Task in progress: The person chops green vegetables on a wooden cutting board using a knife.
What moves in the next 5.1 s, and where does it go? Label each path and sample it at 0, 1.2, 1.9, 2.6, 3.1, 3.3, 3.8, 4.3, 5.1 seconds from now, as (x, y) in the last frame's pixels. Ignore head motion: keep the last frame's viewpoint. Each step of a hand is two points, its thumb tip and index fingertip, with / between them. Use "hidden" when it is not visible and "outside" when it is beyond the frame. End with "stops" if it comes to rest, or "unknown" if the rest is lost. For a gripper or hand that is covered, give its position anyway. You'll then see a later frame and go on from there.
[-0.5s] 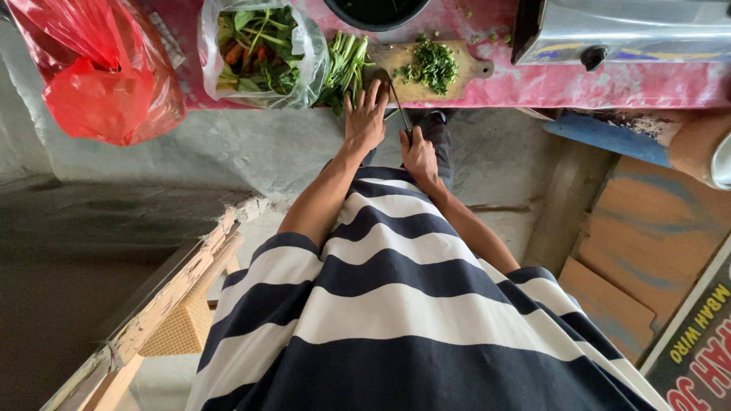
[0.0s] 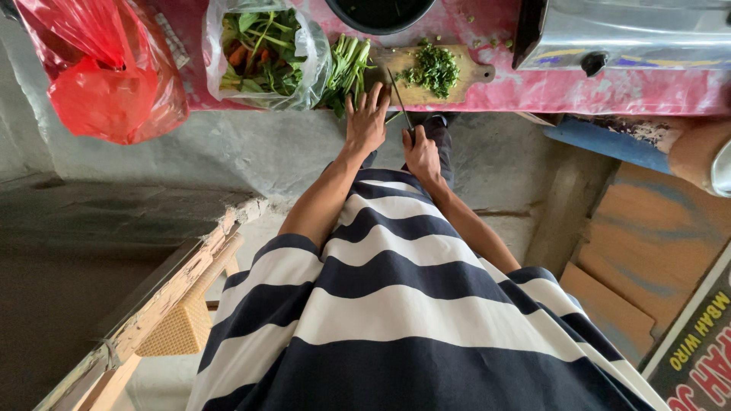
black-handled kitchen knife: (401, 106) (409, 112) (423, 112) (423, 117) (422, 121) (424, 121) (429, 123) (427, 119) (422, 111)
small bunch of green stalks: hidden hidden hidden (364, 94) (362, 86) (359, 80) (363, 86) (370, 87) (382, 92)
left hand: (382, 126)/(387, 94) (384, 121)/(385, 88) (365, 97)/(389, 126) (352, 116)/(363, 116) (370, 104)/(358, 91) (363, 93)/(353, 84) (363, 89)/(358, 84) (373, 90)/(368, 85) (356, 80)/(352, 75)
right hand: (404, 132)/(414, 136) (413, 139)/(422, 144) (426, 137)/(432, 145) (425, 143)/(432, 149) (426, 146)/(432, 152) (427, 147)/(433, 153) (433, 149)/(438, 155) (429, 145)/(434, 152) (425, 140)/(432, 148)

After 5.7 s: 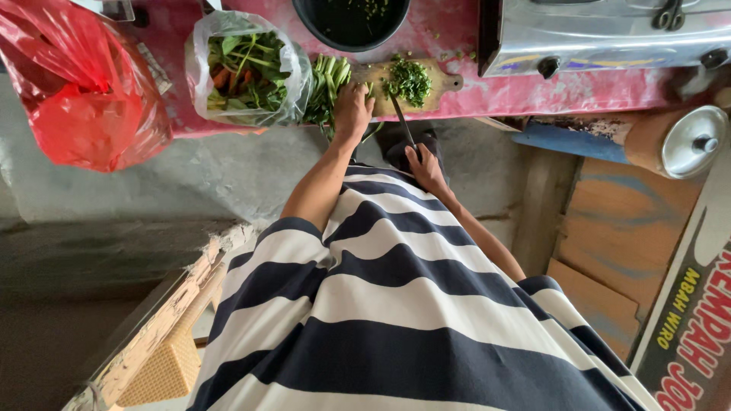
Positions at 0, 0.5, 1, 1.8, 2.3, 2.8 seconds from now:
left hand: (373, 100)/(365, 93) (359, 97)/(360, 95) (354, 100)/(354, 90) (370, 106)/(369, 100) (372, 110)/(376, 105) (376, 110)/(380, 105)

